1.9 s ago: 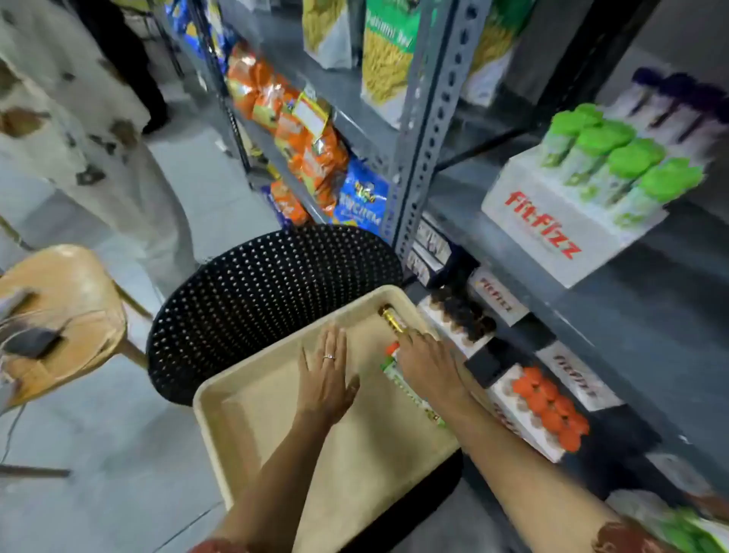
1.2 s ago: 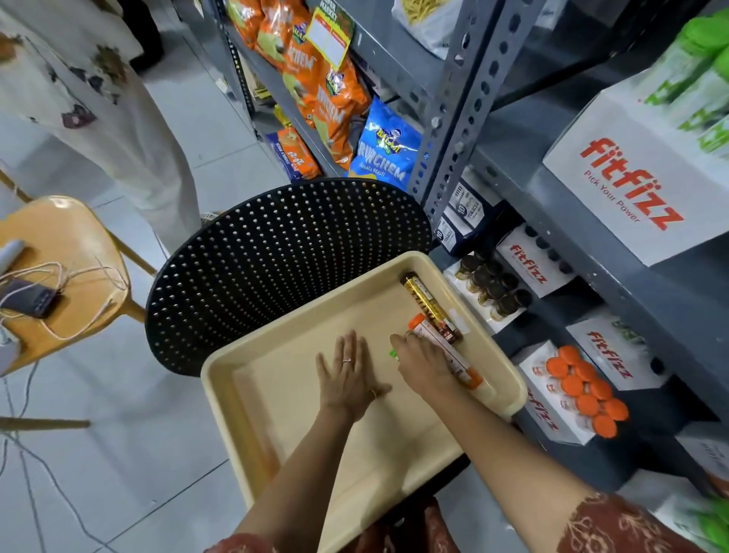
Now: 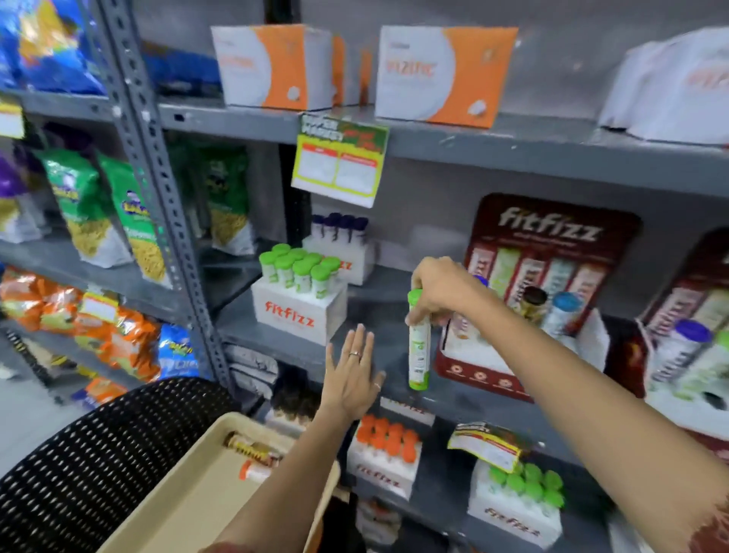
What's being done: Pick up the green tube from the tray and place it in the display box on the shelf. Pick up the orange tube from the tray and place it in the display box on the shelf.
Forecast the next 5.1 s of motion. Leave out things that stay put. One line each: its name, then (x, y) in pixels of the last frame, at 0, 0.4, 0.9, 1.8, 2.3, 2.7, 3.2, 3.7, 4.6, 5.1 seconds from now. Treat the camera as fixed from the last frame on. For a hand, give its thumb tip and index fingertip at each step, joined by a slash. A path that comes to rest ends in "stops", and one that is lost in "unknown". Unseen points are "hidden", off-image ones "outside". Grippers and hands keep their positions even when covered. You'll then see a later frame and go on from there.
green-capped white tube: (418, 341) (482, 317) (488, 309) (494, 309) stops
orange-capped white tube: (260, 473) (260, 473) (260, 473) (260, 473) (260, 473) (260, 473) (260, 473) (260, 473) (265, 445) (358, 360)
left hand: (382, 366)/(366, 329) (434, 376)/(415, 345) (436, 376)/(417, 345) (436, 377)/(417, 344) (435, 376)/(416, 344) (387, 357)/(375, 334) (257, 434)/(245, 403) (236, 522)/(203, 485) (252, 509)/(213, 485) (322, 396)/(305, 362)
right hand: (409, 324)/(421, 308) (494, 304)/(482, 289) (486, 296)/(481, 274) (498, 295)/(494, 272) (492, 306)/(488, 275) (423, 285)/(409, 261) (288, 359)/(278, 351) (247, 452)/(245, 442) (262, 440)/(261, 429) (346, 339)/(351, 326)

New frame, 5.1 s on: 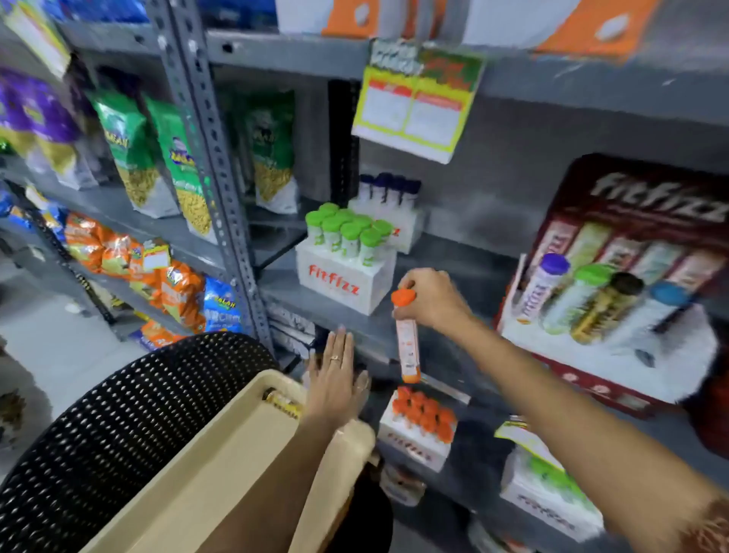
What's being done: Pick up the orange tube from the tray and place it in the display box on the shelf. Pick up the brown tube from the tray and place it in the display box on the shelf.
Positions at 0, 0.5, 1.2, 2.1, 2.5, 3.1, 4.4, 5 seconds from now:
orange-capped white tube: (407, 336) (576, 299) (656, 312) (684, 329) (679, 331) stops
brown and gold tube: (287, 406) (287, 406) (287, 406) (287, 406) (287, 406) (287, 406) (279, 402) (271, 396)
left hand: (363, 367)/(347, 330) (499, 360)/(471, 322) (509, 365)/(477, 323) (510, 366)/(479, 324) (508, 365)/(476, 324) (448, 337)/(433, 306) (285, 473)/(240, 441) (283, 473)/(240, 440)
right hand: (395, 313)/(400, 299) (567, 274)/(589, 253) (662, 270)/(656, 253) (696, 302)/(711, 282) (682, 316)/(697, 291) (564, 268)/(544, 245) (272, 399)/(267, 379) (272, 390)/(264, 380)

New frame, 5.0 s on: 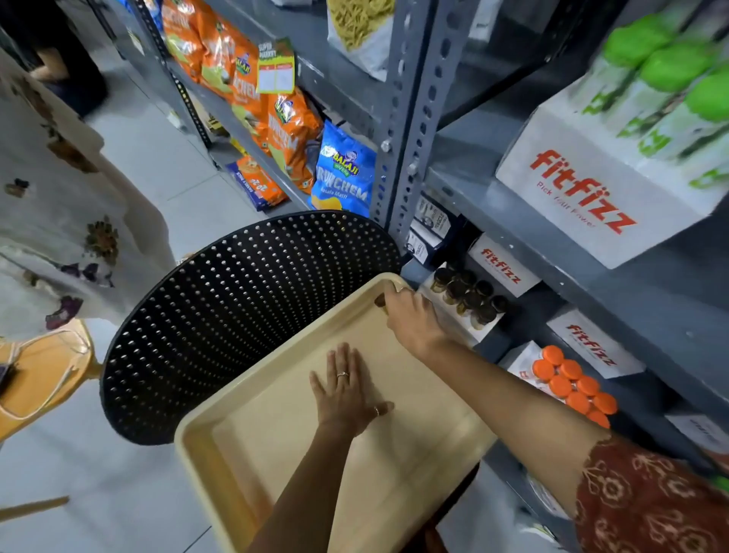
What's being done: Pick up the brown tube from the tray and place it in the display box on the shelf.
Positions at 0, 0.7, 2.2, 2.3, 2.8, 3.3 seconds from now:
brown and gold tube: (393, 310) outside hidden hidden hidden hidden
left hand: (392, 399)/(349, 345) (663, 436)/(663, 365) outside outside outside outside
right hand: (398, 306)/(389, 290) outside unknown

